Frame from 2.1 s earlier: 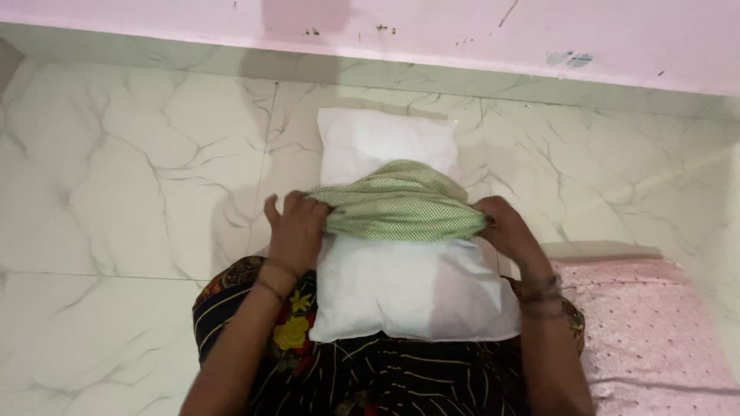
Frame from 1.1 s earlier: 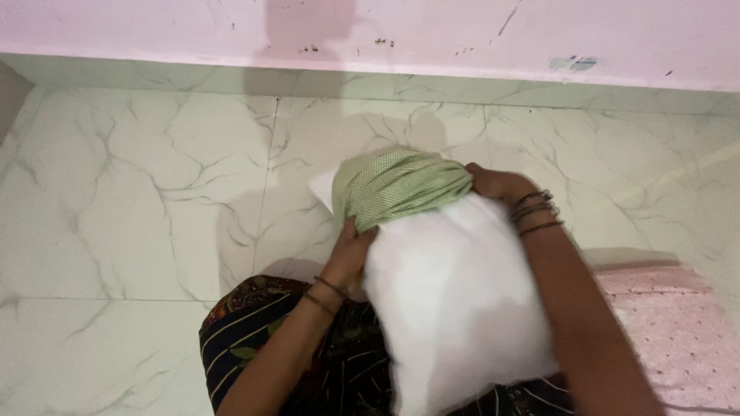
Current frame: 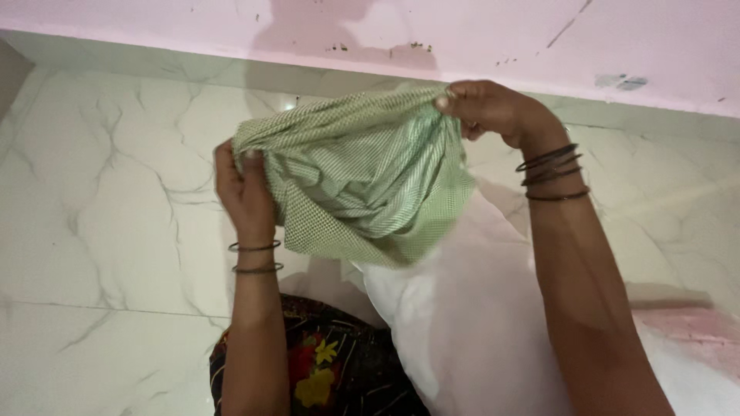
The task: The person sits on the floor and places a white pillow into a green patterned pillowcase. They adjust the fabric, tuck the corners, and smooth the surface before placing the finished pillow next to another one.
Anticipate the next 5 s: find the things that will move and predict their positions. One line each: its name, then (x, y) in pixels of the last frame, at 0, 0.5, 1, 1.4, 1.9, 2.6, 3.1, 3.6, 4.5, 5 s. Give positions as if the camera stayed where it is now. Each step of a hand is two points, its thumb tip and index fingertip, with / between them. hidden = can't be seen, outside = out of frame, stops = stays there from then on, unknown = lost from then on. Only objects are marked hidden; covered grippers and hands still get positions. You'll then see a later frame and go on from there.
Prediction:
white pillow: (480, 312) (464, 296) (518, 290) (510, 284) (471, 296) (447, 306) (467, 294) (474, 314) (480, 291) (487, 296)
green checked pillowcase: (358, 173) (346, 171) (352, 180) (364, 188) (355, 180) (352, 183) (320, 207) (352, 202) (380, 176) (390, 180)
left hand: (251, 152)/(252, 139) (376, 210)/(371, 185) (370, 230)/(371, 207) (373, 235)/(378, 223) (343, 246)/(346, 226) (344, 210)/(345, 191) (355, 181)/(352, 177) (413, 217)/(414, 211) (311, 215)/(315, 214) (369, 231)/(374, 232)
right hand: (434, 105)/(446, 116) (447, 187)/(466, 178) (564, 189)/(599, 169) (536, 170)/(555, 137) (428, 189)/(428, 162) (392, 209)/(393, 177) (370, 220)/(359, 196) (381, 221)/(384, 208) (336, 247)/(341, 207) (384, 197)/(387, 186)

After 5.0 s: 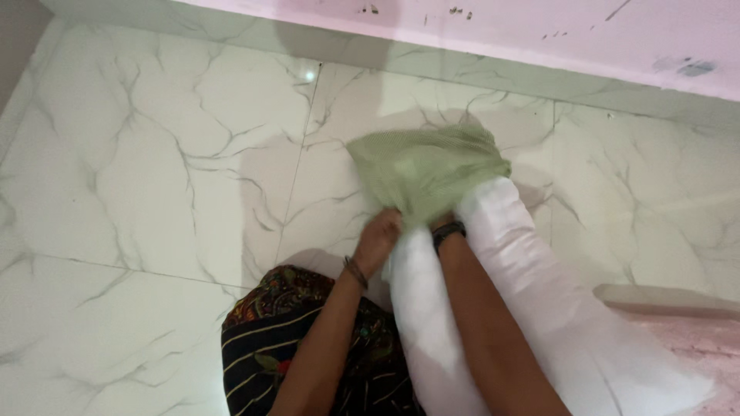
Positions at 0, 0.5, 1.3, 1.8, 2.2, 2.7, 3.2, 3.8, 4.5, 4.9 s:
white pillow: (515, 300) (500, 320) (453, 323) (448, 326) (444, 331) (436, 333) (444, 330) (439, 328) (433, 309) (439, 324)
green checked pillowcase: (425, 171) (435, 175) (436, 156) (411, 169) (407, 173) (408, 180) (427, 178) (424, 193) (425, 174) (432, 188)
left hand: (397, 225)/(402, 226) (408, 245)/(375, 212) (517, 217)/(497, 190) (414, 230)/(432, 195) (415, 241)/(443, 210) (423, 238)/(441, 204) (446, 240)/(457, 212) (474, 241)/(468, 227) (360, 199)/(361, 185) (377, 215)/(382, 196)
right hand: (414, 185)/(419, 172) (422, 219)/(424, 193) (493, 307)/(509, 266) (530, 257)/(517, 240) (465, 204)/(462, 193) (463, 213)/(461, 211) (491, 209)/(483, 209) (460, 243)/(459, 251) (465, 236)/(466, 222) (498, 252)/(486, 222)

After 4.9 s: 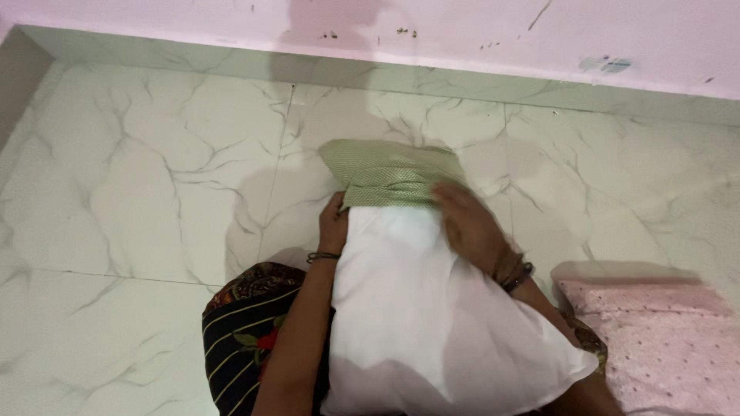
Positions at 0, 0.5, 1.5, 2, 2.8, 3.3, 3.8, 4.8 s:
white pillow: (410, 295) (412, 299) (423, 290) (427, 282) (421, 290) (404, 284) (434, 285) (488, 298)
green checked pillowcase: (393, 173) (414, 186) (414, 174) (424, 165) (415, 187) (419, 190) (425, 182) (427, 199)
left hand: (351, 207)/(355, 190) (358, 234)/(364, 209) (344, 225)/(333, 226) (351, 220)/(339, 205) (462, 210)/(457, 186) (329, 222)/(335, 206) (353, 216)/(358, 216) (398, 282)/(419, 267)
right hand: (449, 217)/(436, 192) (376, 230)/(383, 215) (488, 226)/(483, 213) (481, 211)/(475, 199) (475, 270)/(472, 265) (406, 311)/(406, 283) (354, 242)/(390, 215) (392, 232)/(396, 207)

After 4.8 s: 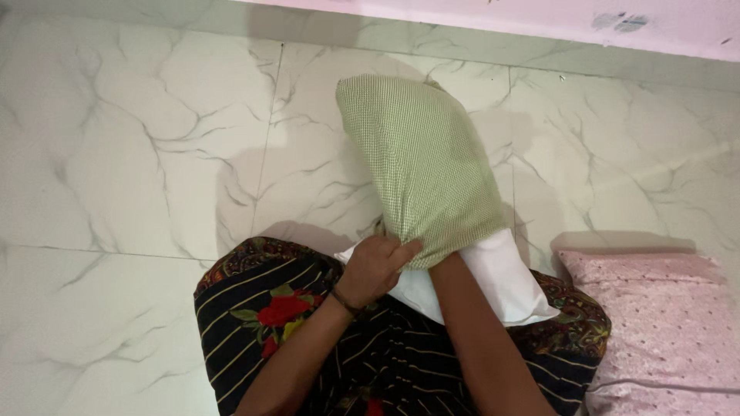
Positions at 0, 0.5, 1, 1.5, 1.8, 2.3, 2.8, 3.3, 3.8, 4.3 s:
white pillow: (486, 272) (457, 266) (435, 261) (399, 228) (395, 230) (389, 233) (393, 243) (398, 257) (398, 234) (424, 233)
green checked pillowcase: (425, 171) (414, 153) (419, 154) (407, 127) (395, 129) (410, 137) (420, 145) (425, 146) (425, 132) (417, 124)
left hand: (396, 258)/(419, 243) (361, 229)/(353, 217) (428, 280)/(407, 225) (355, 241)/(357, 204) (357, 236)/(356, 205) (352, 241)/(352, 207) (370, 249)/(374, 219) (411, 265)/(422, 240) (459, 256)/(461, 228) (342, 192)/(343, 184)
right hand: (388, 205)/(392, 180) (388, 261)/(387, 222) (505, 258)/(505, 244) (456, 231)/(467, 213) (444, 215)/(440, 209) (454, 227)/(458, 219) (467, 232)/(468, 224) (461, 232)/(456, 238) (466, 232)/(465, 221) (355, 264)/(348, 218)

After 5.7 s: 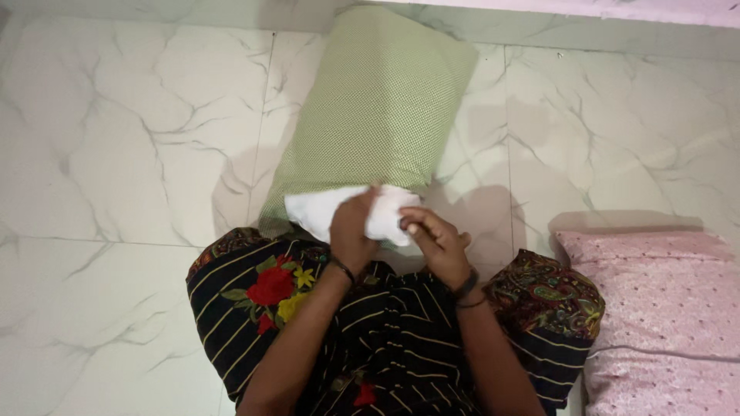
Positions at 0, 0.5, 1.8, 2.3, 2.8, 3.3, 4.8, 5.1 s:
white pillow: (353, 210) (354, 209) (490, 227) (468, 222) (444, 276) hidden (399, 308) (395, 297)
green checked pillowcase: (372, 116) (370, 117) (440, 139) (439, 137) (411, 151) (398, 177) (420, 177) (414, 166)
left hand: (381, 223)/(376, 183) (366, 206)/(368, 186) (470, 245)/(480, 209) (433, 192)/(442, 171) (428, 240)/(442, 221) (405, 252)/(416, 253) (372, 193)/(380, 193) (381, 228)/(380, 198)
right hand: (413, 223)/(406, 210) (406, 214)/(403, 213) (558, 226)/(560, 218) (447, 244)/(447, 235) (423, 188)/(420, 177) (394, 112)/(394, 103) (415, 157)/(419, 144) (397, 133)/(401, 117)

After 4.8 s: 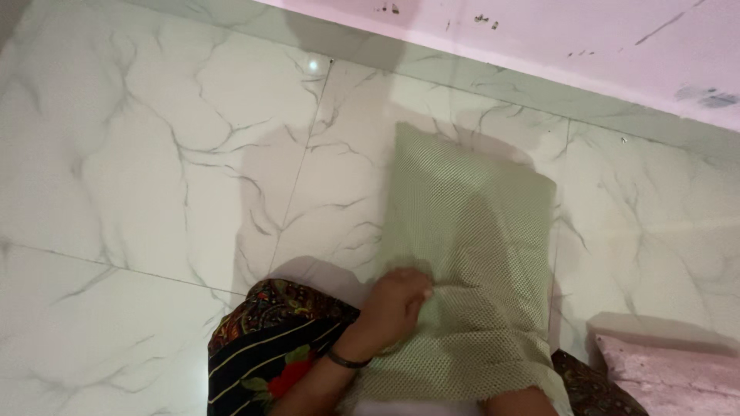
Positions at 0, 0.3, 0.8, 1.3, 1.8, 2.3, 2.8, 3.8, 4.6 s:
white pillow: (416, 408) (418, 403) (424, 406) outside (358, 406) outside outside outside outside
green checked pillowcase: (468, 272) (468, 265) (476, 287) (510, 313) (538, 334) (478, 305) (489, 318) (474, 285) (496, 291)
left hand: (422, 296)/(430, 297) (431, 349)/(434, 311) (400, 312)/(414, 291) outside (511, 305)/(532, 296) (490, 295)/(508, 283) (484, 284)/(501, 268) (485, 281)/(501, 262) (464, 279)/(479, 255)
right hand: (458, 235)/(463, 220) (446, 211)/(453, 192) (438, 408)/(433, 364) (557, 399)/(555, 394) outside (573, 254)/(568, 270) (518, 305)/(528, 300) (501, 347)/(507, 314) outside

